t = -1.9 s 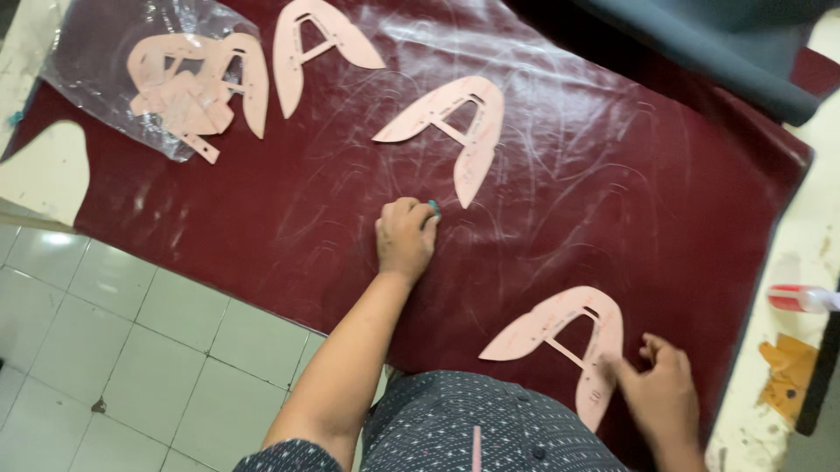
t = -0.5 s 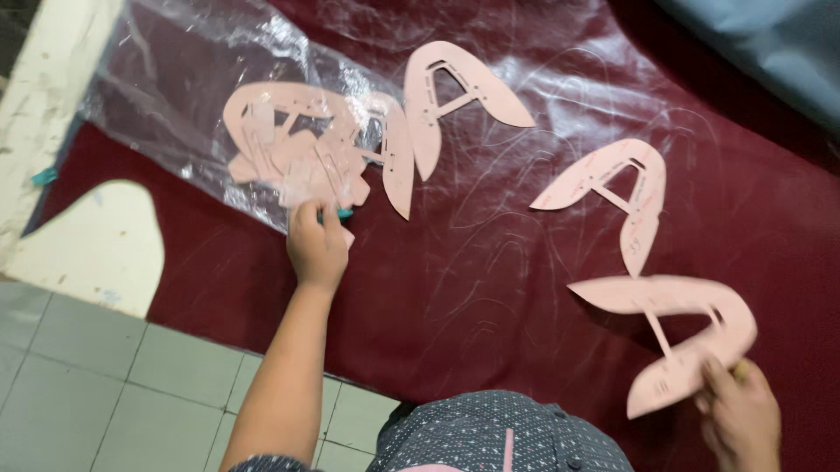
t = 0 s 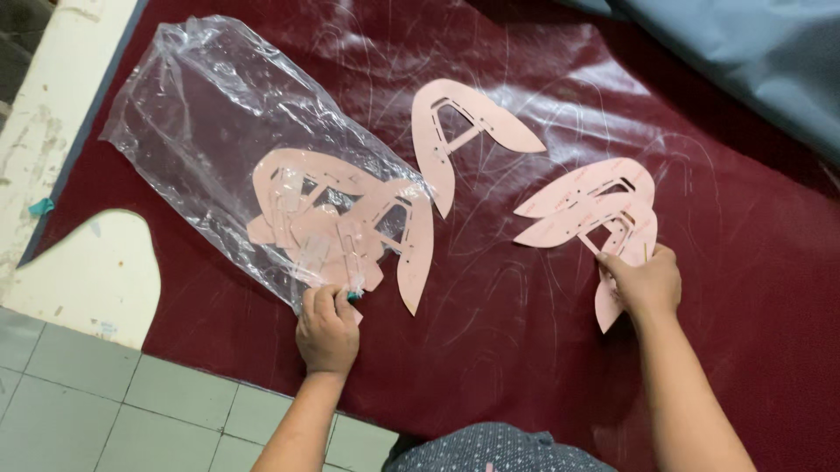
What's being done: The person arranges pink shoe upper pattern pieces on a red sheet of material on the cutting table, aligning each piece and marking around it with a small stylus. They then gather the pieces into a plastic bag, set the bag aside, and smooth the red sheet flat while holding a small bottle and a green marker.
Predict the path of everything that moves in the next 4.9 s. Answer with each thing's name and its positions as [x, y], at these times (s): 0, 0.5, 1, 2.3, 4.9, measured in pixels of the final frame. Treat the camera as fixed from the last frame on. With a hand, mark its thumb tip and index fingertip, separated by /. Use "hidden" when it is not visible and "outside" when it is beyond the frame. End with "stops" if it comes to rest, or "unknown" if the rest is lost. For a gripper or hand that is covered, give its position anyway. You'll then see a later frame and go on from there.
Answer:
pink shoe upper pattern piece: [606, 229] [559, 165] [496, 131] [514, 280] hidden
pink shoe upper pattern piece: [598, 187] [554, 136] [490, 114] hidden hidden
clear plastic bag with pink patterns: [262, 164] [256, 163] [272, 177] [499, 324] outside
green marker: [353, 295] [359, 298] [359, 299] [485, 378] hidden
left hand: [344, 293]/[338, 289] [345, 294]/[339, 291] [347, 295]/[340, 295] [517, 415]/[506, 405] outside
right hand: [603, 258]/[640, 253] [587, 198]/[590, 188] [506, 164]/[524, 146] [577, 322]/[582, 308] unknown

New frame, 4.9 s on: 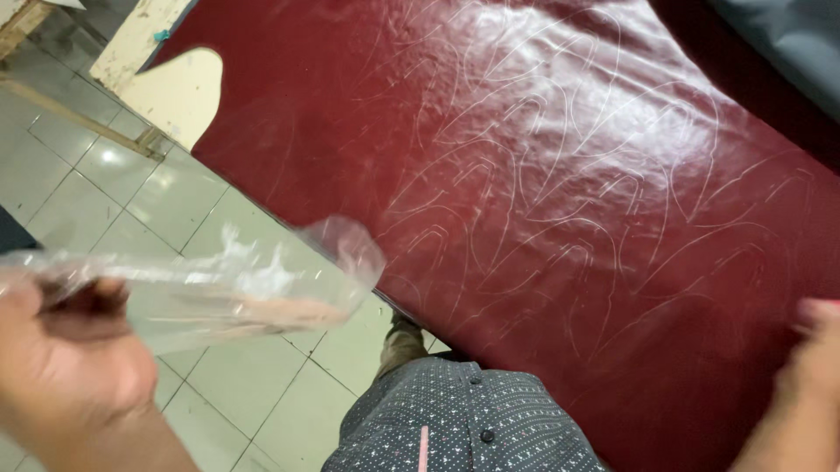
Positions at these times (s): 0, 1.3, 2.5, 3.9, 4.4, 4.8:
clear plastic bag with pink patterns: [217, 286] [345, 158] [288, 154] [350, 179] [355, 188] [282, 150]
green marker: hidden [345, 103] [345, 103] [434, 268] [447, 246] hidden
thin yellow stylus: hidden [550, 237] [539, 252] stops
left hand: [64, 295]/[72, 280] [332, 253]/[343, 252] [319, 208]/[308, 196] [314, 156]/[316, 147] [275, 152]/[288, 144] [240, 196]/[259, 110]

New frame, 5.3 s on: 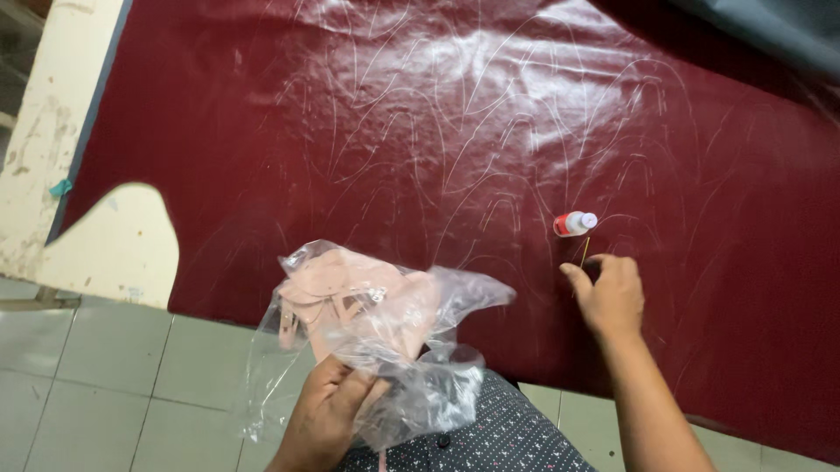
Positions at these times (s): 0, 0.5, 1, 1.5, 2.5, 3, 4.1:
clear plastic bag with pink patterns: [367, 341] [271, 378] outside outside outside outside hidden
green marker: hidden hidden hidden [465, 275] [217, 227] [167, 275] [463, 394]
thin yellow stylus: [584, 252] [596, 276] [574, 288] [462, 255] hidden hidden hidden
red sheet with grey backing: [459, 184] [459, 184] [459, 184] [459, 184] [459, 184] [459, 184] [432, 168]
left hand: [373, 364]/[395, 354] [193, 407]/[216, 393] outside outside outside outside [196, 263]/[209, 258]
right hand: [560, 266]/[586, 263] [579, 290]/[598, 279] [537, 307]/[565, 303] [423, 270]/[426, 257] [151, 210]/[152, 206] [110, 250]/[127, 244] [497, 348]/[475, 356]

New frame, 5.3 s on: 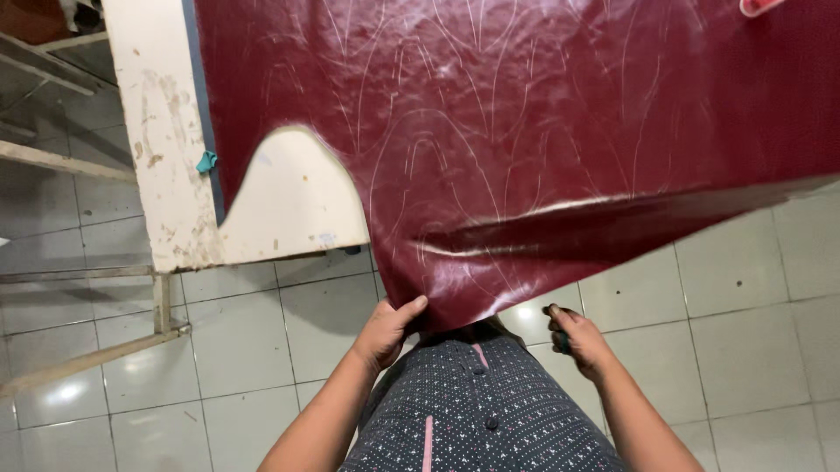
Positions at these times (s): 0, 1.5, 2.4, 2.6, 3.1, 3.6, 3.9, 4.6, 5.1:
green marker: [560, 337] hidden [674, 190] hidden hidden hidden hidden outside hidden
small bottle with red label: [759, 5] [759, 5] [759, 5] [759, 5] [759, 5] [759, 5] [759, 5] [759, 5] [774, 38]
red sheet with grey backing: [512, 131] [570, 19] outside outside outside outside [597, 9] outside [600, 30]
left hand: [427, 291]/[438, 283] [445, 208]/[437, 190] [435, 10]/outside [443, 13]/outside [465, 5]/outside [487, 50]/outside [479, 84]/[445, 36] [486, 88]/[451, 38] [515, 158]/[478, 110]
right hand: [546, 289]/[534, 297] [573, 262]/[578, 272] [652, 132]/[638, 163] [681, 138]/[654, 174] [692, 144]/[676, 170] [715, 177]/[699, 205] [710, 192]/[693, 222] [797, 51]/outside [767, 7]/outside

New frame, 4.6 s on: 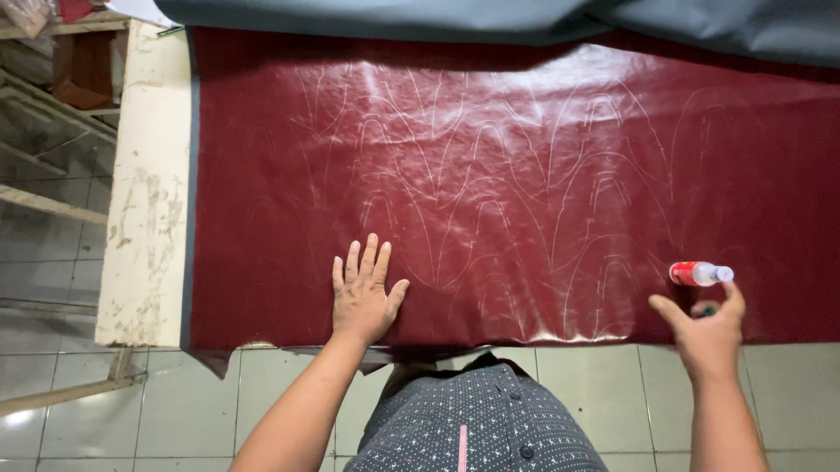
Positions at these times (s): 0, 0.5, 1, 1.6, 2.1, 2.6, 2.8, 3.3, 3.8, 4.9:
green marker: [706, 312] hidden hidden hidden hidden hidden hidden [679, 181] hidden [712, 141]
small bottle with red label: [698, 274] [634, 303] [609, 338] [523, 276] [525, 311] [561, 303] [519, 271] [512, 276] stops
red sheet with grey backing: [512, 203] [496, 251] [465, 269] [437, 272] [448, 277] [451, 287] [462, 277] [453, 236] [455, 202] [469, 198]
left hand: [408, 282]/[386, 239] [421, 346]/[396, 303] [406, 385]/[386, 345] [354, 357]/[344, 320] [337, 365]/[320, 327] [327, 274]/[316, 246] [342, 209]/[319, 188] [320, 110]/[308, 61] [357, 48]/[345, 6] [263, 56]/[262, 58]
right hand: [656, 301]/[723, 285] [613, 284]/[637, 278] [588, 326]/[618, 323] [496, 265]/[522, 260] [500, 300]/[532, 287] [536, 289]/[559, 284] [502, 279]/[520, 257] [648, 157]/[647, 157] [655, 60]/[656, 52] [744, 84]/[713, 104]

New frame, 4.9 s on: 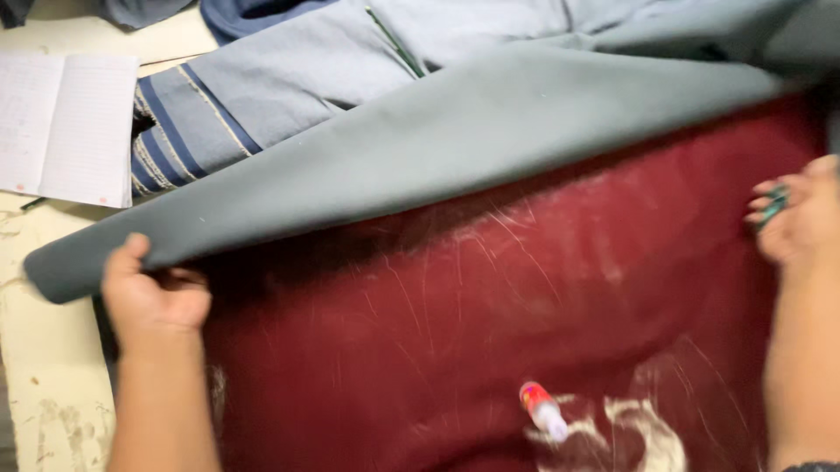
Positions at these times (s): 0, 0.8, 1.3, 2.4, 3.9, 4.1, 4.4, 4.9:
green marker: [772, 206] hidden hidden hidden outside outside outside outside
small bottle with red label: [542, 410] hidden hidden [536, 415] [516, 429] stops
red sheet with grey backing: [466, 315] [443, 273] [442, 216] [470, 290] [478, 321] [478, 321] [478, 321] [456, 352]
left hand: [132, 217]/[136, 211] [379, 160]/[366, 140] unknown
right hand: [809, 130]/[764, 156] [605, 90]/[602, 99] [620, 27]/[610, 30] [519, 434]/[542, 396] outside/[606, 459] outside/[574, 461] outside outside

